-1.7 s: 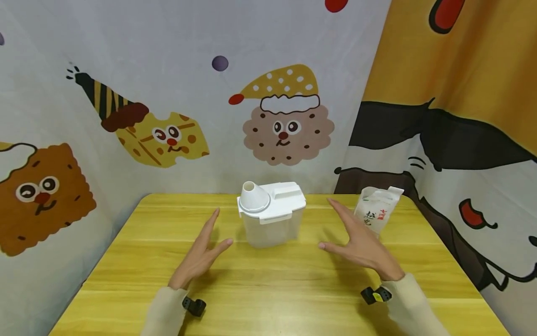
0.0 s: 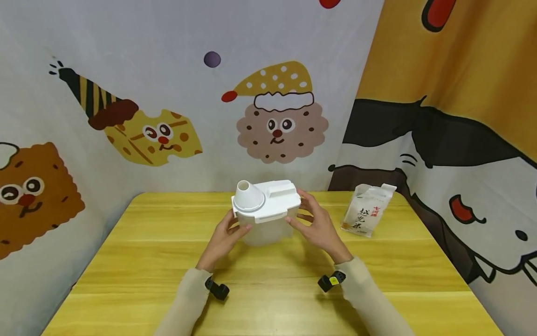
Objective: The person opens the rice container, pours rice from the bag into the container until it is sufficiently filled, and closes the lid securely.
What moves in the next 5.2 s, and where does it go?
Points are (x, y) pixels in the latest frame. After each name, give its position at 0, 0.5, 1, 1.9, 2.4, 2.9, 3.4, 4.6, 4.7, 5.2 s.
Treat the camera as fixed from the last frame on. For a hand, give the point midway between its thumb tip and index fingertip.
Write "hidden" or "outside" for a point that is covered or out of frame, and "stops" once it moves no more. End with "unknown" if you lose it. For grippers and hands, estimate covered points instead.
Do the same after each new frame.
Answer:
white plastic rice container with spouted lid: (267, 215) (269, 218) (275, 220) (291, 226) stops
left hand: (248, 214) (251, 220) (258, 225) (273, 230) (272, 231) unknown
right hand: (293, 205) (296, 205) (303, 208) (321, 216) (320, 217) (316, 223) (302, 235) (303, 230) (302, 230) (299, 229)

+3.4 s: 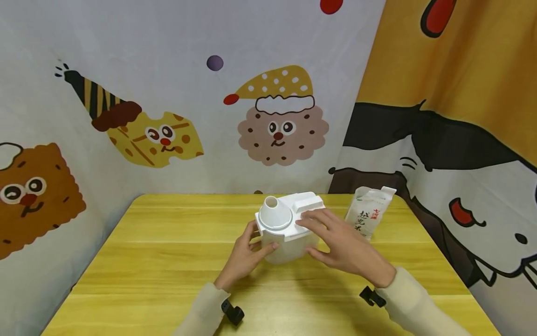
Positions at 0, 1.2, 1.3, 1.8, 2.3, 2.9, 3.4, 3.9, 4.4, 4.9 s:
right hand: (303, 236) (304, 232) (303, 231) (299, 230) (300, 230) (303, 232) (305, 236) (302, 237) (300, 225) (300, 222)

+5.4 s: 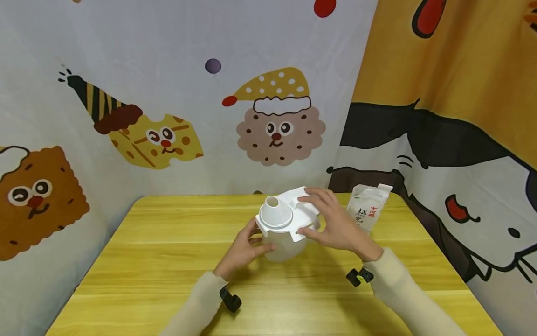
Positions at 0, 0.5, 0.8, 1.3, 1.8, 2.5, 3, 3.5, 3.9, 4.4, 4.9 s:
left hand: (273, 231) (278, 238) (279, 238) (277, 233) (278, 232) (284, 238) stops

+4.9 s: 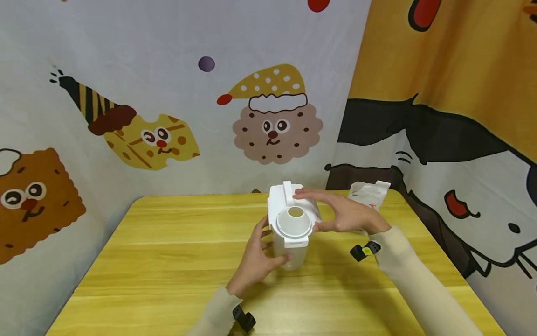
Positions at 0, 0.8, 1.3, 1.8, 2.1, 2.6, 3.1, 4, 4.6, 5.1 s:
right hand: (305, 215) (299, 222) (291, 233) (290, 232) (289, 229) (291, 223) (286, 225) (286, 230) (289, 235) (290, 223)

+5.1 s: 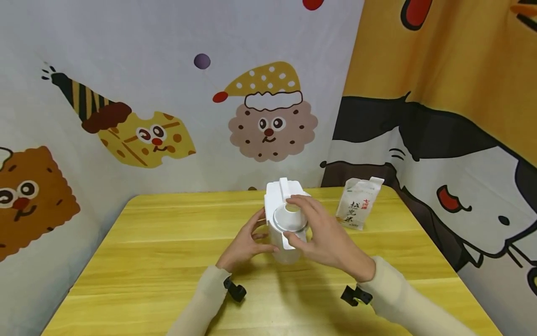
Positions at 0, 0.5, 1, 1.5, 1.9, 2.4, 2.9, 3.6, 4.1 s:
left hand: (275, 227) (271, 220) (272, 217) (272, 218) (272, 219) (273, 220) (270, 215) (272, 216) (272, 221)
right hand: (287, 218) (291, 213) (292, 214) (295, 213) (300, 211) (304, 210) (305, 207) (308, 207) (311, 204)

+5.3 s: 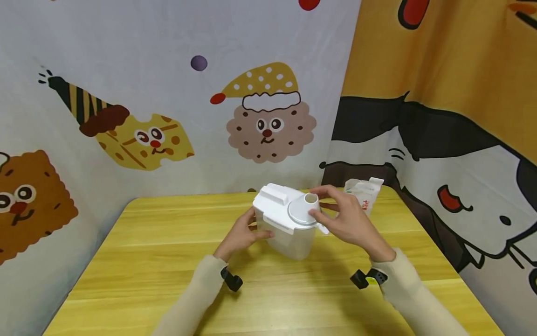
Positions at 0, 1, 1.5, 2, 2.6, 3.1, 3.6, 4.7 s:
right hand: (312, 204) (315, 196) (315, 198) (316, 195) (316, 190) (312, 195) (301, 212) (286, 230)

